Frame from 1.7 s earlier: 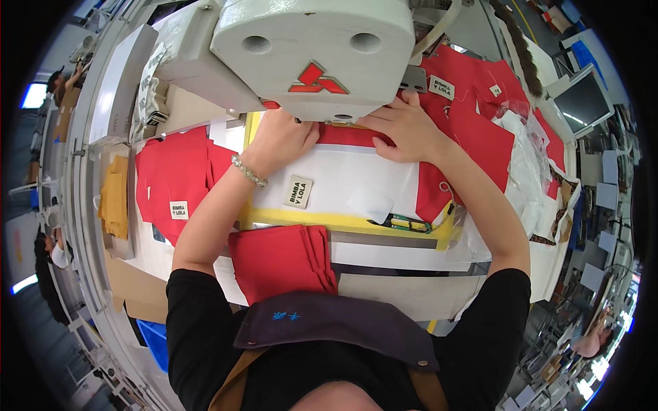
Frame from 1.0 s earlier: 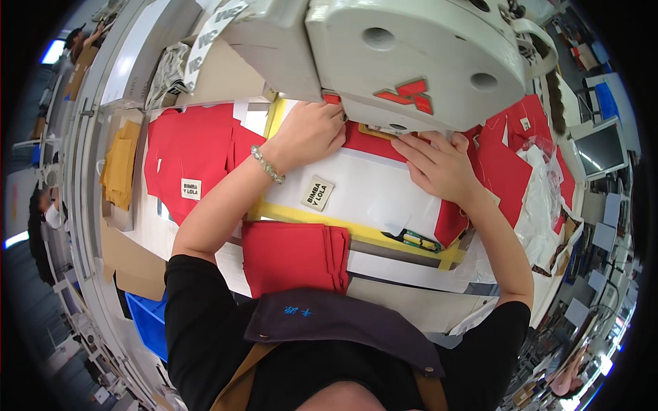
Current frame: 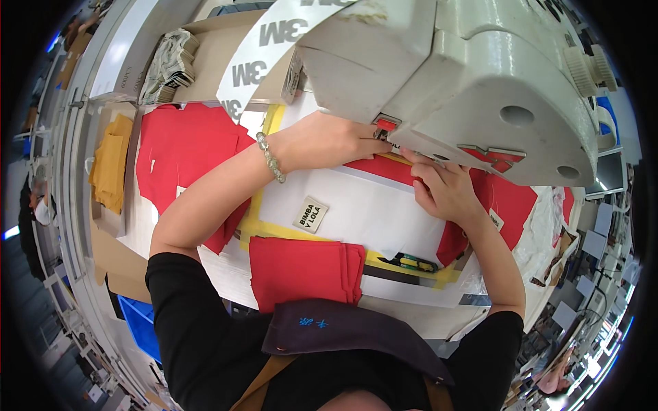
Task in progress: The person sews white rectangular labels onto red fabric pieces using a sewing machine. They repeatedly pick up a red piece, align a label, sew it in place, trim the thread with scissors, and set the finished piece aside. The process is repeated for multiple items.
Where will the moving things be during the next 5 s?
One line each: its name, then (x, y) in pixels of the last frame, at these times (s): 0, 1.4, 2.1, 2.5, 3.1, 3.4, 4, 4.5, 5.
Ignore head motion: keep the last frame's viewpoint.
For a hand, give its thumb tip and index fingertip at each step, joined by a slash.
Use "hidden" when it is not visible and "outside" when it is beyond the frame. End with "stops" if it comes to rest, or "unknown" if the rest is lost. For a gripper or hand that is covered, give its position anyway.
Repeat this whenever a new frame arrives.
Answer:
red fabric piece with white label: (385, 167) (386, 168) (382, 147) (382, 148) (401, 163) (403, 161) (382, 170) (375, 170) (347, 168)
black and green thread snips: (409, 263) (409, 263) (409, 263) (409, 263) (409, 263) (409, 263) (409, 263) (420, 272) (455, 236)
left hand: (368, 156)/(384, 149) (375, 158)/(389, 152) (360, 135)/(352, 126) (359, 140)/(360, 132) (356, 160)/(361, 142) (364, 167)/(371, 151) (331, 196)/(342, 186) (321, 200)/(337, 190) (305, 215)/(317, 207)
right hand: (421, 178)/(415, 170) (417, 178)/(411, 170) (424, 166)/(413, 155) (413, 170)/(417, 156) (443, 192)/(441, 181) (443, 185)/(439, 179) (426, 221)/(418, 212) (428, 279)/(436, 271) (449, 238)/(459, 228)

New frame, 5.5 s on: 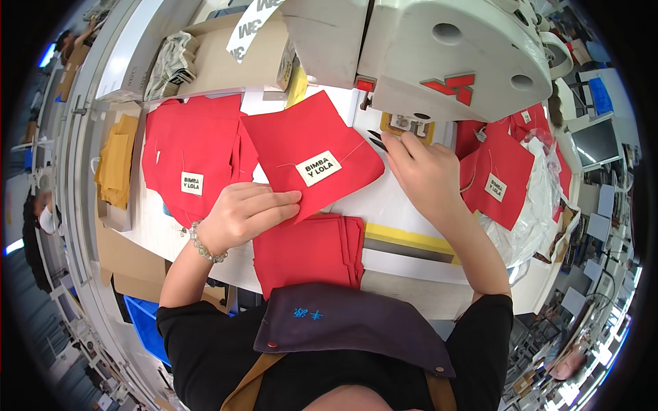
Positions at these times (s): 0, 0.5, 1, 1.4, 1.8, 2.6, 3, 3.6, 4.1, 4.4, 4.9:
red fabric piece with white label: (309, 154) (240, 138) (233, 141) stops
black and green thread snips: (382, 143) (451, 189) (480, 225) stops
small white backing sheet: (393, 211) (393, 211) (393, 211) (399, 209) (402, 206) (411, 209) (419, 215) (400, 150) (406, 139) (407, 130) (408, 124)
left hand: (280, 216)/(289, 206) (201, 165)/(203, 157) (184, 165)/(194, 153) (382, 210)/(395, 195) (399, 207)/(404, 197) (397, 207)/(407, 189) (398, 221)/(411, 215) (381, 161)/(392, 155) (385, 193)/(402, 148) (386, 192)/(400, 139) (394, 195)/(397, 146)
right hand: (399, 154)/(390, 138) (448, 194)/(454, 177) (474, 225)/(486, 212) (412, 225)/(421, 206) (410, 218)/(420, 202) (439, 201)/(430, 205) (425, 205)/(424, 207) (411, 194)/(412, 172) (411, 188)/(414, 161) (412, 182)/(415, 159) (410, 179)/(413, 155)

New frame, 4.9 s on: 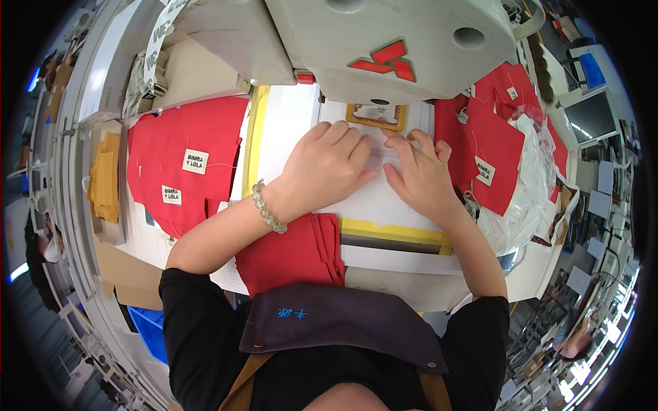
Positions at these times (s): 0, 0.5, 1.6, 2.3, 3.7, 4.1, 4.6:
red fabric piece: (285, 253) (285, 253) (285, 253) (277, 273) (410, 132) (378, 127) (372, 127)
left hand: (371, 187)/(369, 136) (400, 184)/(391, 124) (333, 189)/(344, 175) (285, 246)/(292, 240) (358, 157)/(372, 146) (329, 138)/(343, 126) (319, 148)/(320, 132)
right hand: (389, 168)/(389, 144) (390, 168)/(389, 142) (392, 175)/(388, 154) (345, 271)/(332, 259) (439, 139)/(453, 96) (419, 152)/(415, 137) (413, 156)/(408, 140)

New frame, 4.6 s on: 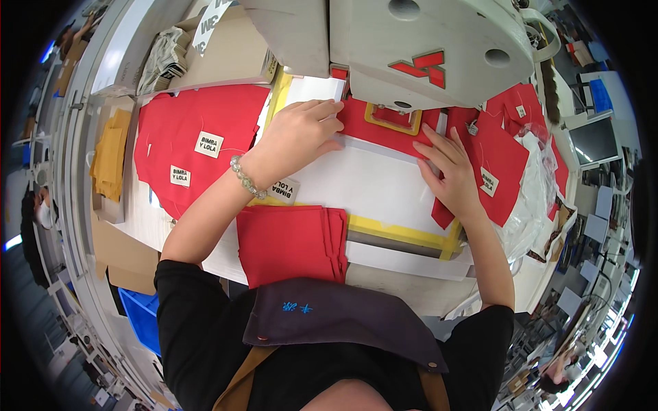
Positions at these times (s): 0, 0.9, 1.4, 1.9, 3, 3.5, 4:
left hand: (334, 145)/(336, 129) (332, 147)/(332, 139) (325, 143)/(328, 138) (322, 141)/(327, 138) (322, 140)/(334, 129) (319, 141)/(328, 135) (287, 159)/(294, 145)
right hand: (422, 162)/(420, 146) (426, 163)/(423, 146) (426, 173)/(425, 154) (426, 176)/(425, 155) (433, 161)/(431, 148) (436, 173)/(431, 162) (438, 174)/(432, 161)

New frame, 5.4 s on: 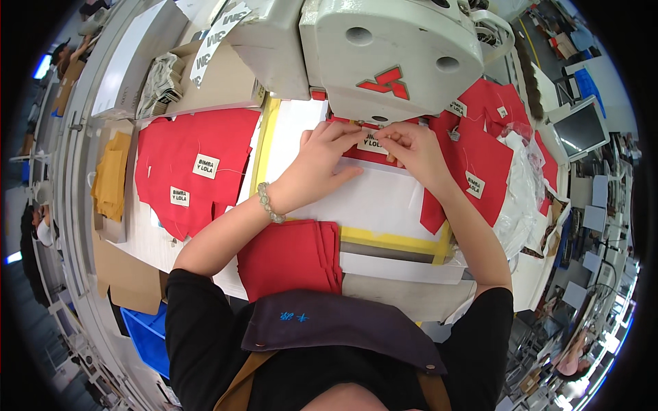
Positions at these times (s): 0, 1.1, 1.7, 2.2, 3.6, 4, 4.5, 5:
red fabric piece: (376, 153) (384, 153) (366, 150) (364, 148) (371, 150) (370, 151) (369, 153) (361, 135)
left hand: (355, 171)/(364, 136) (371, 177)/(372, 135) (357, 166)/(353, 120) (361, 165)/(347, 118) (366, 165)/(348, 120) (366, 167)/(348, 121) (360, 167)/(349, 120) (355, 151)/(346, 109)
right hand: (382, 141)/(380, 139) (394, 141)/(395, 132) (380, 161)/(377, 134) (373, 158)/(366, 135) (392, 159)/(376, 136) (393, 158)/(374, 136) (389, 159)/(374, 139) (389, 143)/(374, 121)

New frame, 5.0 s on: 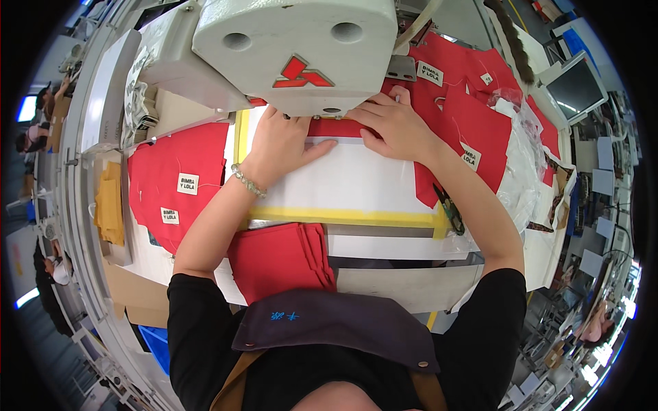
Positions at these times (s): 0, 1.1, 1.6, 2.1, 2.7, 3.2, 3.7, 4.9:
red fabric piece: (334, 127) (322, 137) (326, 141) (337, 145) (331, 145) (326, 147) (325, 135) (344, 136)
white BIMBA Y LOLA label: hidden (324, 120) (323, 121) (341, 128) (333, 126) hidden hidden (345, 121)
left hand: (331, 145)/(314, 104) (310, 156)/(289, 114) (308, 156)/(302, 121) (315, 144)/(330, 131) (309, 140)/(322, 128) (307, 139)/(326, 130) (301, 131)/(312, 121) (296, 148)/(298, 129)
right hand: (367, 130)/(346, 111) (363, 154)/(350, 145) (360, 149)/(354, 145) (368, 150)/(361, 140) (362, 147)/(355, 140) (354, 150)/(347, 142) (361, 141)/(352, 134) (395, 154)/(388, 145)

